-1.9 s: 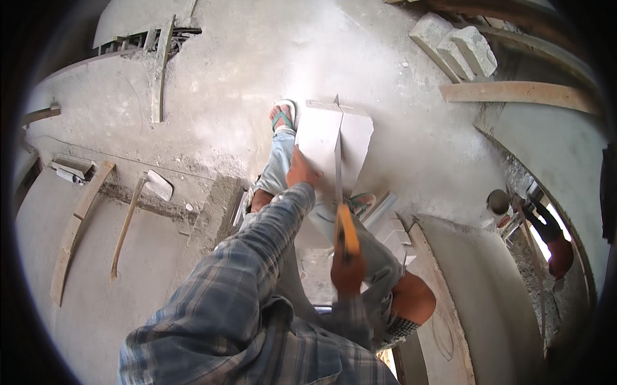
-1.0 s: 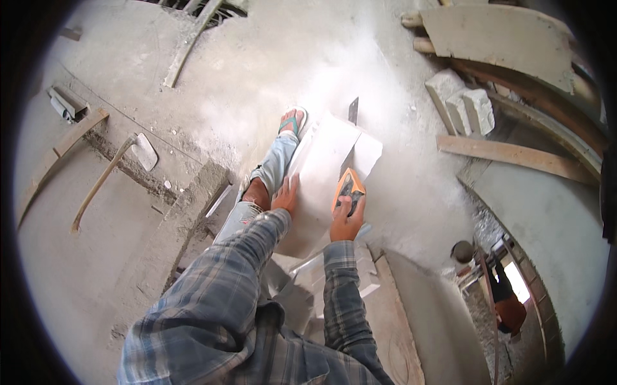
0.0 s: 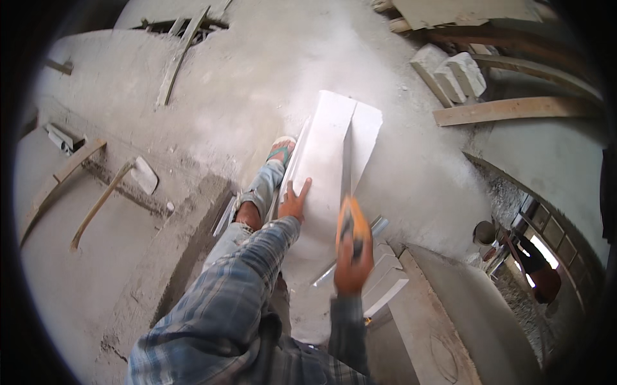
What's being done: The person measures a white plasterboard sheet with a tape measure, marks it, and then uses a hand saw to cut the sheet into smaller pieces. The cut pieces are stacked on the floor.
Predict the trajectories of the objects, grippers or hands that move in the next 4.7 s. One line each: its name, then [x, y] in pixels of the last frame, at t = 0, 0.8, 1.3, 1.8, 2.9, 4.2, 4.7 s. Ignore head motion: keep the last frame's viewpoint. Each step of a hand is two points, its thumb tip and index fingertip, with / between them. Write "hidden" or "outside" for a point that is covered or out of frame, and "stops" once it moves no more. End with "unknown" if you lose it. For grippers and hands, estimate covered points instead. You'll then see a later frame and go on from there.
hand saw with orange handle: [349, 204] [360, 153] [361, 151] [352, 167] [334, 248] [346, 166] [360, 174]
left hand: [297, 213]/[308, 178] [305, 210]/[319, 174] [301, 210]/[316, 176] [300, 209]/[312, 172] [298, 208]/[311, 174] [299, 211]/[310, 175] [307, 142]/[302, 141]
right hand: [351, 225]/[362, 210] [360, 175]/[369, 170] [354, 179]/[362, 175] [347, 198]/[358, 191] [328, 269]/[343, 255] [342, 193]/[357, 185] [394, 159]/[380, 158]

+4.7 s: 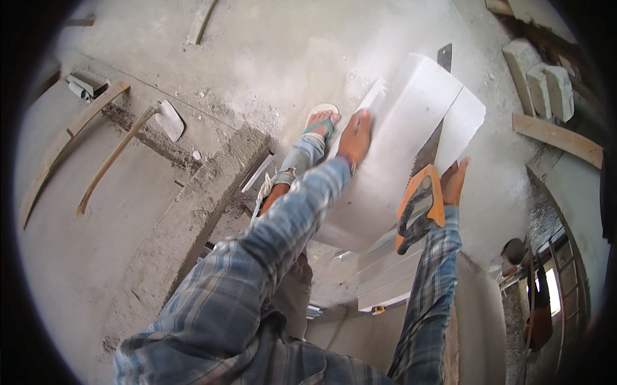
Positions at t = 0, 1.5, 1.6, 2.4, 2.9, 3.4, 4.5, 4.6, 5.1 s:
hand saw with orange handle: [426, 169] [406, 298] [405, 299] [354, 332] [345, 345] outside outside outside [316, 384]
large white block: [403, 149] [497, 227] [489, 233] [412, 336] [387, 377] [399, 361] stops
left hand: [370, 115]/[360, 110] [362, 254]/[405, 127] [364, 263]/[398, 127] outside outside outside/[475, 383] outside outside outside
right hand: [467, 160]/[448, 150] [512, 272]/[526, 238] [508, 272]/[521, 239] [430, 297]/[435, 267] [317, 349]/[330, 340] outside outside/[348, 381] outside [309, 384]/outside

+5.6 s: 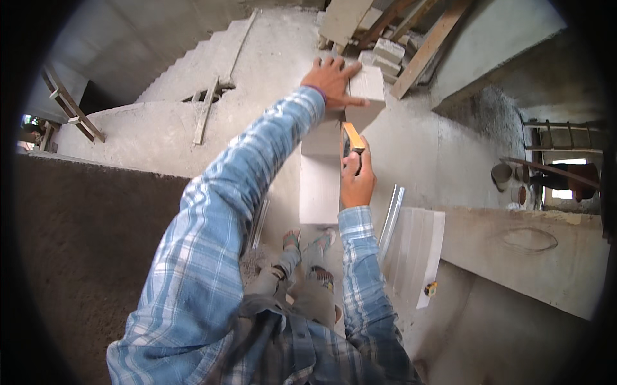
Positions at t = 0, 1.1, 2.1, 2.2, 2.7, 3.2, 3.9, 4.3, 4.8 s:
hand saw with orange handle: [348, 129] [342, 210] [347, 157] [348, 128] [341, 143] [340, 182] [345, 135] [345, 147] [347, 129]
large white block: [347, 110] [340, 113] [346, 113] [347, 113] [340, 115] [334, 111] [346, 118] stops
right hand: [351, 162]/[361, 149] [344, 239]/[358, 220] [345, 197]/[357, 182] [343, 161]/[353, 150] [343, 177]/[354, 163] [341, 209]/[352, 195] [343, 160]/[353, 153] [342, 180]/[352, 171] [341, 157]/[349, 156]

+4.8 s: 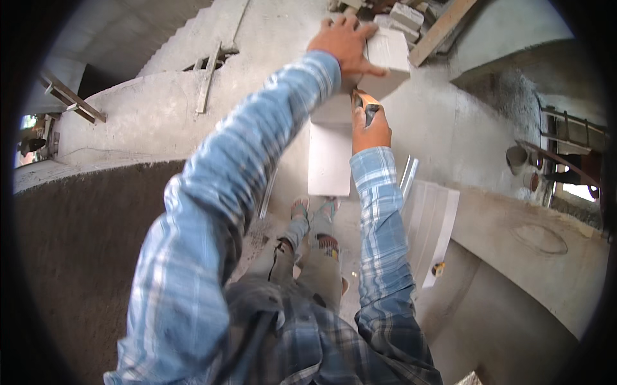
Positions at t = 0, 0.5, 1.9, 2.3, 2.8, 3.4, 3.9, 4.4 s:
hand saw with orange handle: [362, 98] [354, 121] [351, 141] [349, 94] [350, 120] [358, 123] [353, 93] [356, 80]
large white block: [363, 82] [355, 84] [342, 56] [344, 48] [339, 40] [351, 42] [352, 47] [358, 49]
left hand: [381, 76]/[370, 25] [377, 76]/[366, 26] [364, 40]/outside [366, 34]/outside [365, 22]/outside [370, 25]/outside [373, 29]/outside [376, 33]/outside
right hand: [355, 130]/[364, 128] [355, 150]/[361, 145] [349, 164]/[356, 157] [351, 124]/[360, 119] [354, 143]/[364, 134] [354, 150]/[362, 142] [354, 122]/[362, 119] [352, 109]/[361, 103]

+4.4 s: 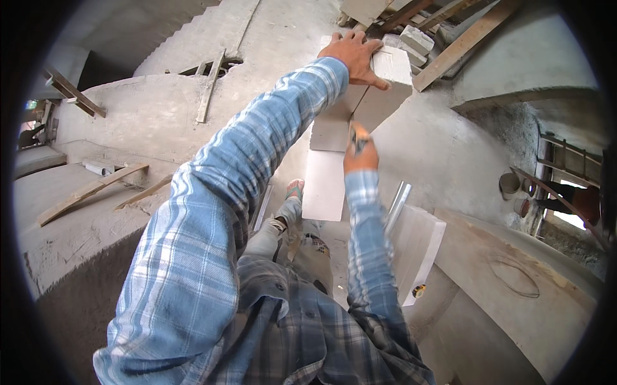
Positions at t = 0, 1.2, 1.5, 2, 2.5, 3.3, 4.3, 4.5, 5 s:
hand saw with orange handle: [356, 129] [347, 191] [342, 170] [342, 194] [346, 212] [347, 177] [344, 214] [351, 135] [339, 133]
large white block: [361, 98] [350, 90] [343, 90] [342, 88] [349, 87] [346, 90] [349, 95] [356, 99] [340, 95]
left hand: [381, 84]/[375, 38] [374, 77]/[367, 31] [368, 77]/[359, 32] [369, 74]/[361, 30] [375, 74]/[364, 29] [368, 73]/[360, 32] [378, 72]/[367, 31] [379, 71]/[369, 30] [371, 65]/[362, 25]
right hand: [349, 159]/[358, 152] [343, 210]/[353, 202] [337, 195]/[350, 183] [340, 213]/[348, 205] [341, 233]/[352, 222] [337, 202]/[346, 193] [338, 238]/[347, 227] [340, 158]/[347, 154] [337, 167]/[346, 161]

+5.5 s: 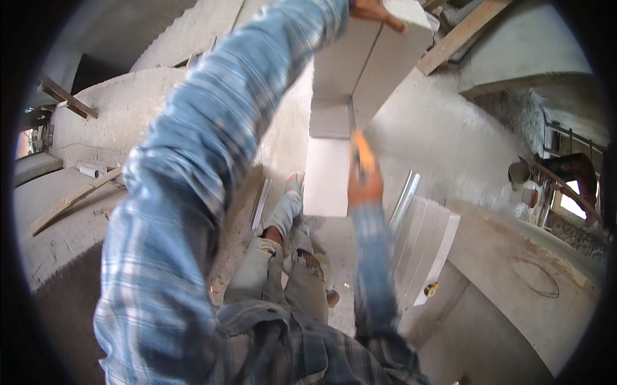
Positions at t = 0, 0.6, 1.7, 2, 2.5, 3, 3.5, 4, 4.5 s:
hand saw with orange handle: [358, 138] [359, 190] [352, 118] [350, 144] [363, 118] [358, 119] [352, 125] [343, 155] [342, 191]
large white block: [362, 65] [367, 70] [357, 63] [358, 67] [373, 66] [367, 70] [359, 65] [348, 66] [345, 61]
left hand: [396, 34]/outside [397, 24]/outside [394, 22]/outside [400, 22]/outside [407, 23]/outside [405, 24]/outside [397, 17]/outside [388, 14]/outside [380, 3]/outside
right hand: [349, 170]/[359, 162] [345, 214]/[357, 200] [344, 152]/[356, 145] [347, 181]/[357, 173] [346, 156]/[358, 147] [348, 147]/[358, 143] [346, 159]/[356, 150] [342, 185]/[353, 174] [337, 212]/[345, 202]

